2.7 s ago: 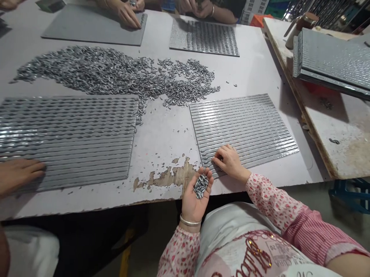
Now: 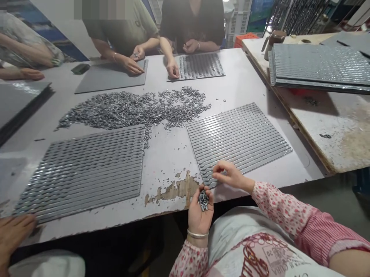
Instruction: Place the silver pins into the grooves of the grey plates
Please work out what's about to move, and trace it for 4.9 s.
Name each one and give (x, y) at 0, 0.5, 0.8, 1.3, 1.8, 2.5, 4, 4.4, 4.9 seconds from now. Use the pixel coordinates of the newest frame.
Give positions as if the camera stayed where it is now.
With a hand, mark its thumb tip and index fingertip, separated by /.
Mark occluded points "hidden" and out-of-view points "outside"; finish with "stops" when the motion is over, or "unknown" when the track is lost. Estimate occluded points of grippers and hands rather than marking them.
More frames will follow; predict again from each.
handful of silver pins: (203, 200) (212, 206) (215, 208) (212, 198) (210, 199) (208, 197) (211, 198) stops
left hand: (200, 191)/(202, 187) (210, 200)/(209, 188) (212, 201)/(212, 190) (209, 193)/(209, 180) (206, 193)/(206, 180) (203, 192)/(205, 179) (208, 191)/(209, 184) (207, 190)/(209, 182) (210, 191)/(213, 185)
right hand: (212, 175)/(214, 175) (215, 204)/(216, 204) (220, 205)/(222, 205) (216, 199)/(217, 199) (214, 200)/(217, 200) (213, 195)/(214, 197) (221, 176)/(225, 177) (215, 189)/(210, 183) (221, 177)/(223, 179)

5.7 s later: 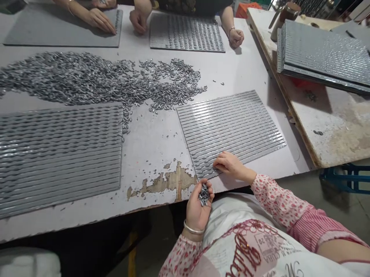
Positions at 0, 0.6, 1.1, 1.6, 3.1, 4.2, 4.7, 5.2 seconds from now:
handful of silver pins: (204, 195) (205, 194) (203, 194) (203, 193) (201, 190) (194, 206) (202, 210) (204, 203)
left hand: (202, 184)/(205, 181) (201, 184)/(205, 179) (200, 185)/(204, 178) (200, 184)/(203, 177) (198, 182)/(201, 174) (190, 195)/(192, 192) (197, 200)/(200, 194) (202, 192)/(205, 190)
right hand: (215, 166)/(215, 168) (215, 166)/(216, 167) (217, 164)/(216, 166) (217, 164)/(216, 165) (215, 163)/(215, 163) (233, 202)/(228, 201) (225, 199)/(223, 200) (228, 170)/(226, 172)

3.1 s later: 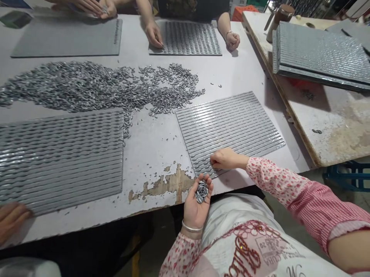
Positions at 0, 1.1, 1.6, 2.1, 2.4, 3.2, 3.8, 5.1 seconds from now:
handful of silver pins: (201, 192) (194, 207) (203, 211) (205, 205) (207, 201) (210, 197) (208, 197) (205, 200)
left hand: (198, 183)/(201, 175) (190, 197)/(192, 194) (198, 201)/(200, 195) (202, 193)/(205, 191) (205, 190)/(206, 188) (213, 185)/(212, 187) (208, 186)/(209, 185) (203, 189)/(205, 187)
right hand: (215, 164)/(215, 165) (233, 203)/(229, 202) (226, 200)/(224, 201) (228, 171)/(225, 173) (223, 169)/(222, 171) (216, 189)/(218, 187) (214, 166)/(216, 167) (208, 170)/(212, 169)

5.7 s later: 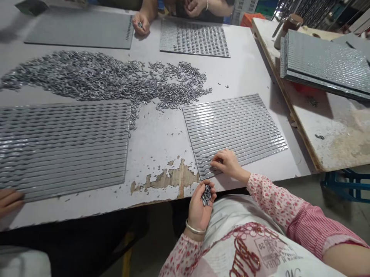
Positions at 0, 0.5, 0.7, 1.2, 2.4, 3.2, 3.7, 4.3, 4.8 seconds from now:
handful of silver pins: (206, 195) (205, 194) (194, 188) (193, 180) stops
left hand: (205, 185)/(207, 183) (203, 184)/(205, 182) (193, 178)/(196, 178) (192, 171)/(195, 172) stops
right hand: (210, 164)/(213, 163) (207, 164)/(212, 162) (207, 163)/(212, 162) (207, 160)/(212, 159) (205, 160)/(208, 158) (205, 159)/(207, 159) (205, 159)/(208, 157) (206, 156)/(208, 155) (204, 155)/(206, 155)

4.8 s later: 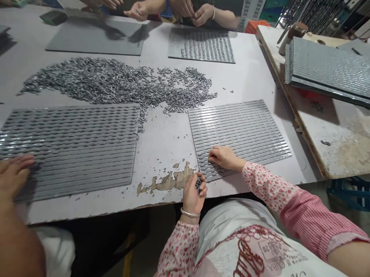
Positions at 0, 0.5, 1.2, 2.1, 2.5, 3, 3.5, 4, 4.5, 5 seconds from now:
handful of silver pins: (198, 184) (199, 185) (198, 185) (195, 187) (204, 196) (210, 194) (210, 194) (211, 196) stops
left hand: (199, 174)/(200, 175) (199, 174)/(200, 175) (199, 174)/(200, 175) (193, 177)/(197, 175) (203, 186)/(205, 184) (209, 185)/(211, 179) (207, 184)/(211, 178) (212, 184)/(213, 183) (214, 186)/(214, 185) (215, 186)/(215, 184)
right hand: (209, 158)/(211, 158) (210, 159)/(210, 159) (208, 160)/(212, 159) (209, 157)/(213, 158) (220, 168)/(221, 168) (218, 166)/(221, 166) (218, 177)/(216, 177) (221, 167)/(220, 169) (219, 164)/(218, 166) (218, 164)/(217, 165)

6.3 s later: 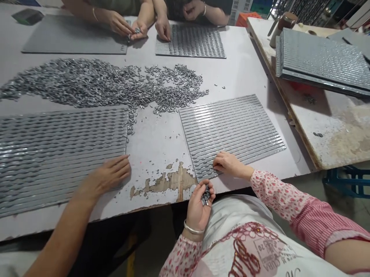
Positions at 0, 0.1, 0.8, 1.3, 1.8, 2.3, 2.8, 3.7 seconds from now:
handful of silver pins: (206, 195) (206, 195) (207, 196) (206, 196) (206, 195) (208, 194) (209, 193) (215, 194)
left hand: (207, 185)/(207, 182) (207, 185)/(207, 182) (208, 185)/(208, 182) (208, 185)/(208, 182) (207, 184)/(208, 182) (209, 184)/(209, 181) (207, 184)/(210, 179) (213, 183)/(216, 178)
right hand: (215, 167)/(216, 168) (215, 167)/(216, 168) (215, 167)/(216, 167) (216, 168)/(217, 167) (214, 168)/(216, 166) (215, 167)/(215, 164) (212, 162)/(215, 161) (222, 185)/(222, 186)

